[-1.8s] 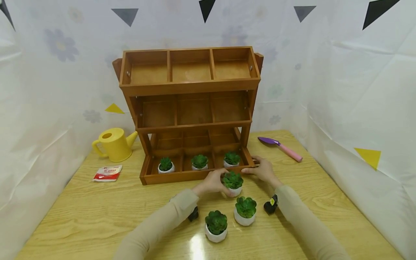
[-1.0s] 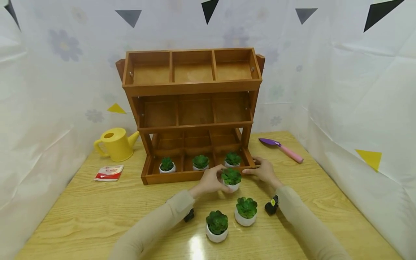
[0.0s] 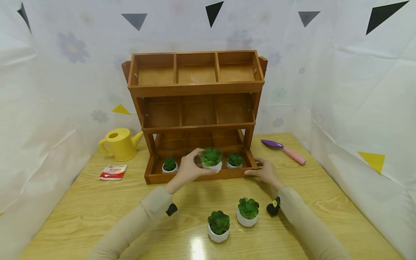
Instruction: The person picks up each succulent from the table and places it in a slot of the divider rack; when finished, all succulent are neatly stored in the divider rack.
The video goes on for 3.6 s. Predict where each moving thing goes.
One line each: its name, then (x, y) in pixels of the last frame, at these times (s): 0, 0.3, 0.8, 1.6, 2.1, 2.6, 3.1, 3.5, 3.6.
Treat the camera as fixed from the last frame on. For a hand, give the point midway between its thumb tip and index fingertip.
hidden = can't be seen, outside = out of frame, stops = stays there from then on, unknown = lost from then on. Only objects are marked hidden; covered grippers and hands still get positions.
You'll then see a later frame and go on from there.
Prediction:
green succulent in white pot: (211, 160) (198, 148) (177, 134) (161, 120) (161, 117) stops
left hand: (214, 161) (201, 151) (181, 135) (164, 120) stops

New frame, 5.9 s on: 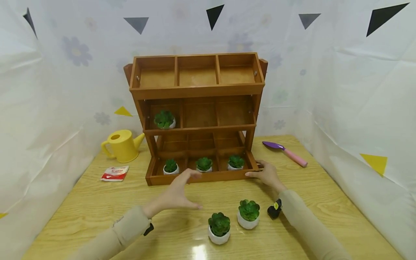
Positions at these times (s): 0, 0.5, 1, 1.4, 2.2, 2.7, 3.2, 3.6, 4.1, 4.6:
green succulent in white pot: (219, 227) (219, 227) (219, 227) (219, 228) (218, 227) (214, 204) (211, 165) (205, 134) (203, 114) (202, 113)
left hand: (205, 191) (217, 226) (221, 226) (222, 228) (221, 230) (218, 206) (215, 166) (209, 134) (207, 113) (206, 114)

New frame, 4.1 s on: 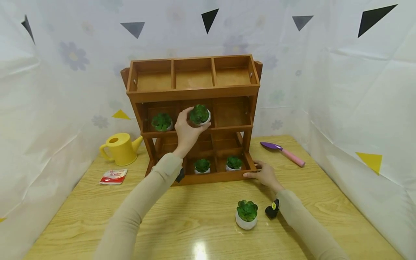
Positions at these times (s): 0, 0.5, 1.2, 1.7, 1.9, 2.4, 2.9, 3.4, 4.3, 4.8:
left hand: (204, 115) (202, 115) (201, 119) (201, 119) (200, 119) (200, 119) (200, 117) (202, 119) (242, 194) (249, 210)

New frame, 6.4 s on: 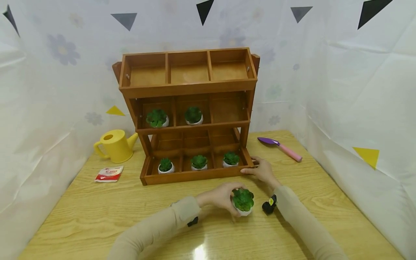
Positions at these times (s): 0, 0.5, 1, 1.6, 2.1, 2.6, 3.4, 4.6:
green succulent in white pot: (242, 202) (239, 172) (237, 155) (235, 125) (234, 111) (233, 109) (232, 110) (231, 113)
left hand: (246, 204) (242, 174) (241, 155) (239, 125) (237, 111) (237, 109) (235, 111) (233, 112)

